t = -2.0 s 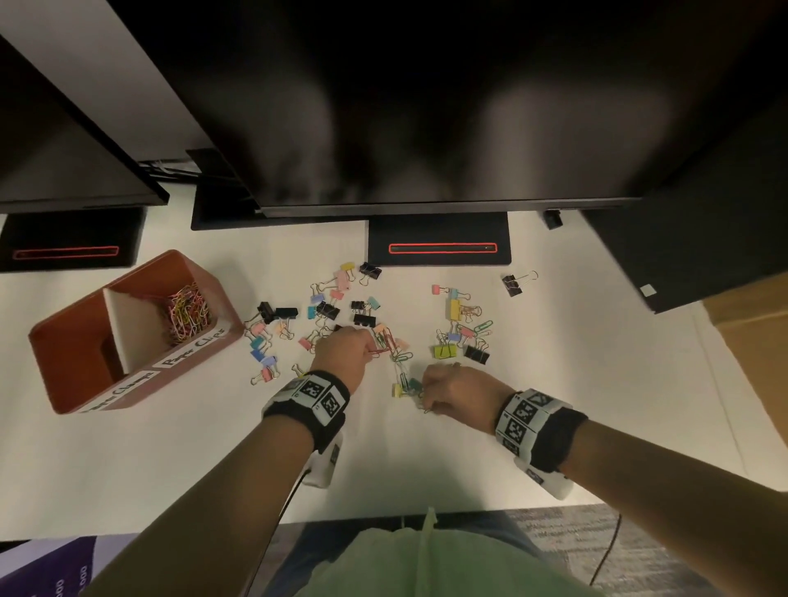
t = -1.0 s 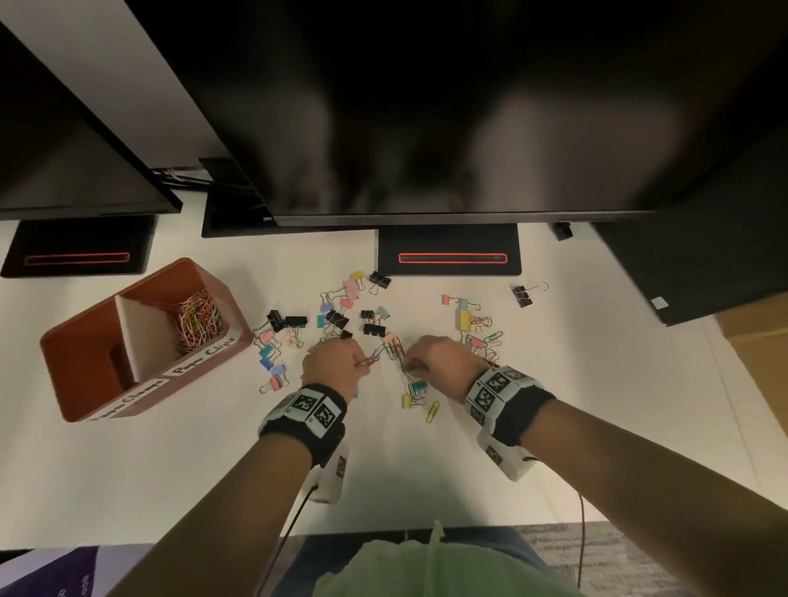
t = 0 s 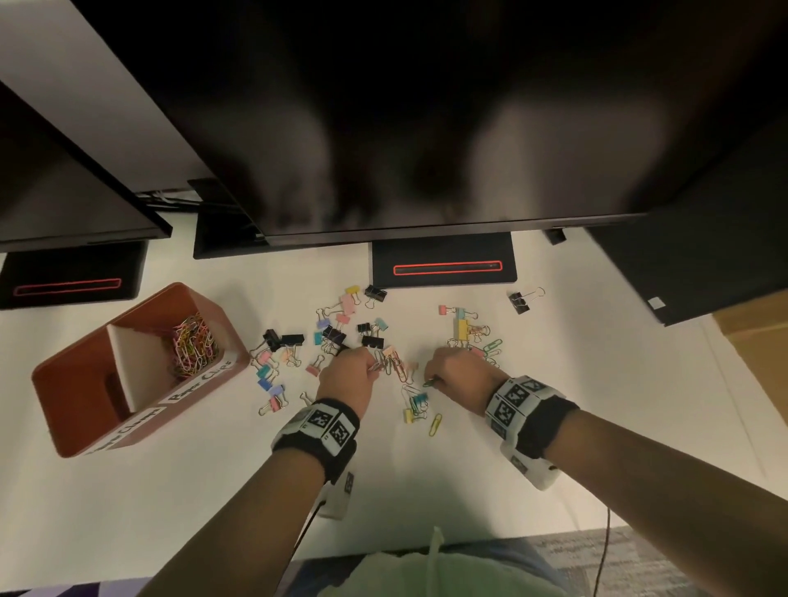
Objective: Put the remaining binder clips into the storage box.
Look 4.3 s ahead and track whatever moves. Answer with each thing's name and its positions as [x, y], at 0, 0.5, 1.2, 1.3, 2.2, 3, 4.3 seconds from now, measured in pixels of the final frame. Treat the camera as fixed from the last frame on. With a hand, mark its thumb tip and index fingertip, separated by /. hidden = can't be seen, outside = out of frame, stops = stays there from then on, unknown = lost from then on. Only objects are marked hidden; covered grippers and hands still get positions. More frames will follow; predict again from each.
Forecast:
few colored paper clips: hidden [397, 359] [417, 359] [420, 358] [420, 359] hidden hidden
left hand: [376, 368]/[372, 364] [364, 373]/[357, 361] [391, 354]/[387, 353] [389, 355]/[383, 354] [384, 359]/[383, 352] [105, 344]/[118, 327] [412, 388]/[413, 389]
right hand: [432, 378]/[425, 379] [403, 367]/[405, 356] [433, 353]/[424, 350] [435, 355]/[426, 351] [434, 357]/[430, 361] [135, 349]/[139, 322] [518, 348]/[517, 346]

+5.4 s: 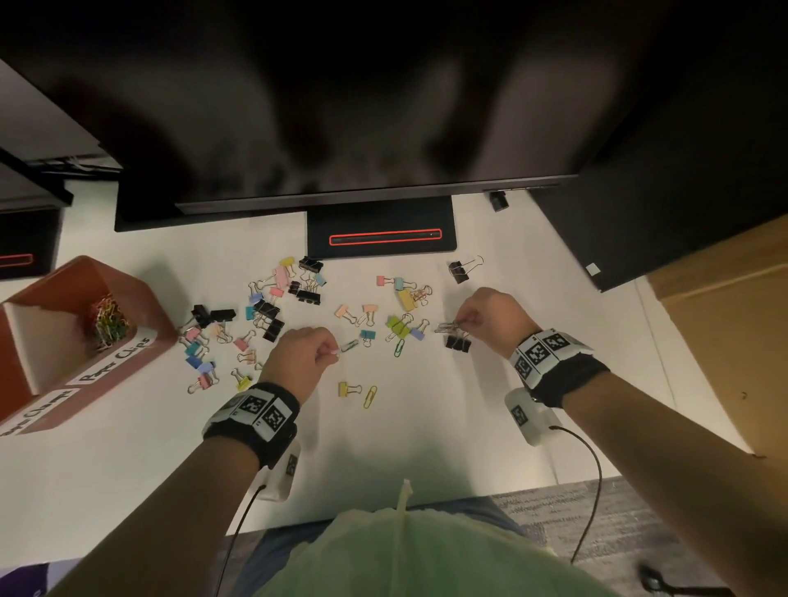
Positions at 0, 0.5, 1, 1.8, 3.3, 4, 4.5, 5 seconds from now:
bunch of green and pink paper clips: [346, 346] [346, 348] [370, 313] [366, 310] [381, 390] stops
left hand: [335, 354]/[334, 349] [331, 349]/[330, 349] [364, 316]/[361, 308] [356, 315]/[355, 313] [373, 394]/[371, 380] [368, 381]/[369, 376] [369, 382]/[370, 379] [373, 385]/[378, 374]
right hand: [465, 323]/[459, 322] [477, 319]/[474, 318] [458, 315]/[460, 302] [448, 317]/[441, 311] [415, 366]/[416, 364] [417, 369]/[415, 371] [418, 346]/[406, 335] [432, 361]/[427, 361]

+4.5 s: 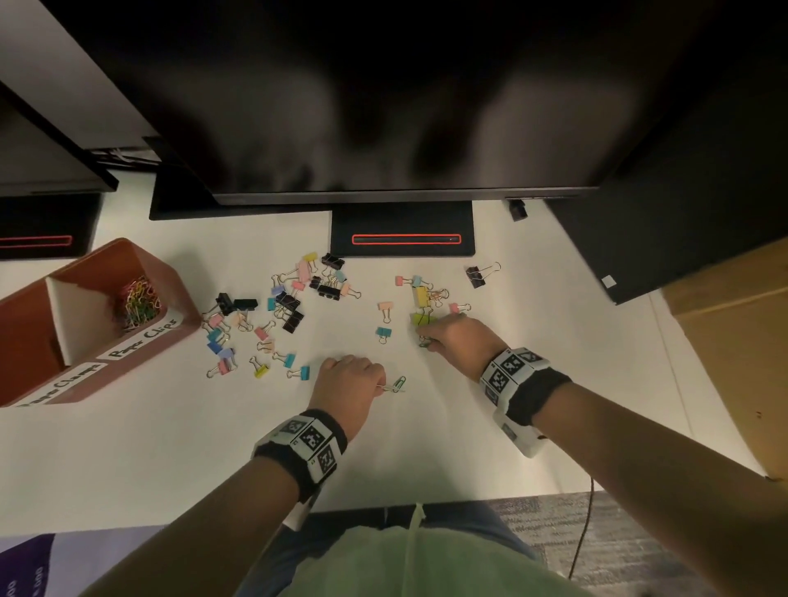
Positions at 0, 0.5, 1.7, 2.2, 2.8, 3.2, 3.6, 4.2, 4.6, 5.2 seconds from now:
bunch of green and pink paper clips: [395, 385] [394, 382] hidden [378, 371] [380, 367] [319, 353] [248, 337] [267, 380] [277, 352] [259, 385]
left hand: [383, 378]/[384, 375] [387, 380]/[393, 369] [316, 365]/[323, 356] [374, 364]/[381, 356] [373, 357]/[374, 357] [223, 328]/[225, 324] [243, 340]/[241, 340] [257, 382]/[255, 379] [270, 353]/[263, 359] [253, 388]/[250, 388]
right hand: [433, 346]/[421, 335] [445, 361]/[441, 362] [400, 366]/[396, 365] [416, 364]/[407, 364] [421, 370]/[406, 371] [373, 365]/[363, 367] [390, 364]/[390, 359] [366, 359]/[363, 359] [369, 383]/[366, 385] [364, 378]/[364, 381]

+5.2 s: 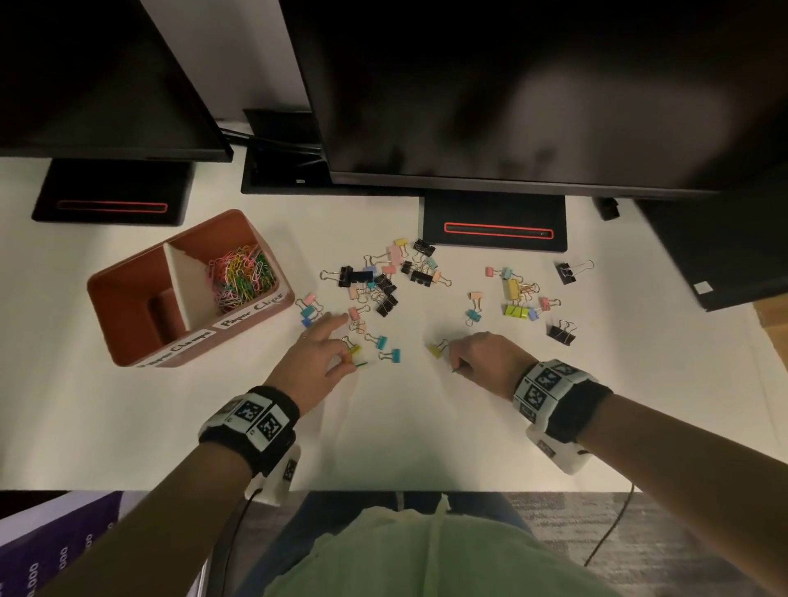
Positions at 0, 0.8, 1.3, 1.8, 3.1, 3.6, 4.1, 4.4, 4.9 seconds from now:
bunch of green and pink paper clips: [358, 364] [185, 265] hidden hidden hidden hidden hidden hidden hidden
bunch of black binder clips: [355, 276] [353, 274] [352, 273] [368, 307] [153, 315] stops
bunch of blue and pink binder clips: [308, 311] [308, 311] [319, 322] [317, 339] [272, 334] hidden hidden hidden hidden
handful of black binder clips: hidden hidden hidden hidden [373, 344] [383, 326] [376, 321] [386, 312] [379, 315]
small yellow binder clip: [355, 348] [355, 348] [355, 348] [355, 348] [355, 348] [355, 348] [355, 348] [334, 354] [336, 358]
left hand: [353, 367]/[349, 367] [199, 274]/[192, 247] [325, 352]/[328, 318] [316, 349]/[318, 340] [270, 337]/[277, 310] [311, 361]/[319, 338] [308, 348]/[314, 325] [330, 366]/[338, 342] [330, 362]/[330, 350]
right hand: [460, 365]/[458, 368] [216, 269]/[209, 248] [342, 332]/[326, 282] [353, 317]/[349, 315] [324, 318]/[326, 276] [382, 360]/[363, 317] [374, 333]/[374, 326] [382, 324]/[376, 317] [374, 325]/[369, 318]

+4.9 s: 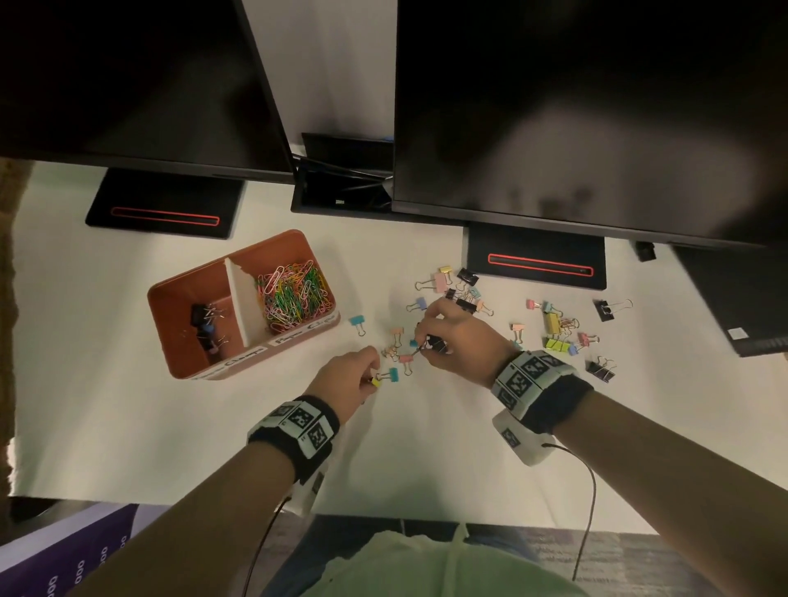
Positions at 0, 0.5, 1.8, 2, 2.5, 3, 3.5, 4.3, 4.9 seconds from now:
handful of black binder clips: [436, 343] [210, 325] hidden hidden hidden hidden hidden hidden hidden
small yellow binder clip: [376, 380] hidden [216, 317] [216, 317] [216, 317] hidden hidden hidden hidden
cluster of black binder clips: [463, 302] [463, 302] [439, 333] [442, 327] [416, 322] [190, 319] hidden hidden hidden
bunch of teal and pink binder clips: hidden hidden [383, 357] [377, 352] [340, 329] [161, 312] [213, 325] hidden hidden
bunch of pink and blue binder clips: hidden hidden [409, 331] [409, 331] [409, 331] [409, 331] [409, 331] [391, 333] [386, 332]
left hand: [375, 385]/[375, 373] [180, 325]/[172, 316] [390, 364]/[388, 356] [383, 355]/[388, 348] [358, 332]/[359, 324] [165, 329]/[180, 295] [388, 359]/[391, 328] [386, 351]/[397, 327] [390, 350]/[392, 315]
right hand: [425, 351]/[419, 344] [213, 338]/[209, 329] [434, 347]/[421, 316] [436, 335]/[429, 324] [411, 330]/[406, 324] [176, 342]/[163, 312] [465, 337]/[458, 302] [442, 325]/[422, 304] [454, 356]/[450, 346]

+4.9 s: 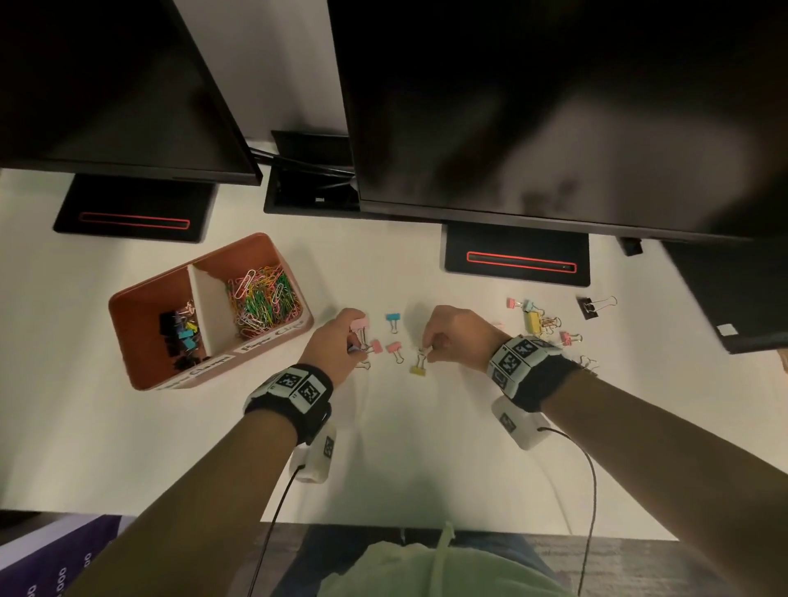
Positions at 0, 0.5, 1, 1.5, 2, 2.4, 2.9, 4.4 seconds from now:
bunch of pink and blue binder clips: [361, 336] [349, 338] [156, 331] [159, 323] hidden hidden hidden hidden
small pink binder clips: hidden hidden hidden [338, 361] [363, 355] [376, 348] [374, 350] hidden
small teal and pink binder clips: [393, 320] [393, 320] [396, 328] [400, 336] [404, 343] [408, 350] [425, 353] hidden
left hand: [365, 354]/[367, 317] [359, 358]/[355, 319] [181, 361]/[160, 316] [316, 367]/[322, 334] [353, 369]/[362, 349] [376, 363]/[391, 332] [378, 354]/[378, 342] [236, 297]/[242, 267]
right hand: [430, 359]/[426, 349] [414, 373]/[401, 366] [209, 354]/[197, 346] [360, 310]/[353, 288] [403, 348]/[394, 335] [414, 358]/[402, 344] [424, 364]/[416, 354] [284, 338]/[280, 280]

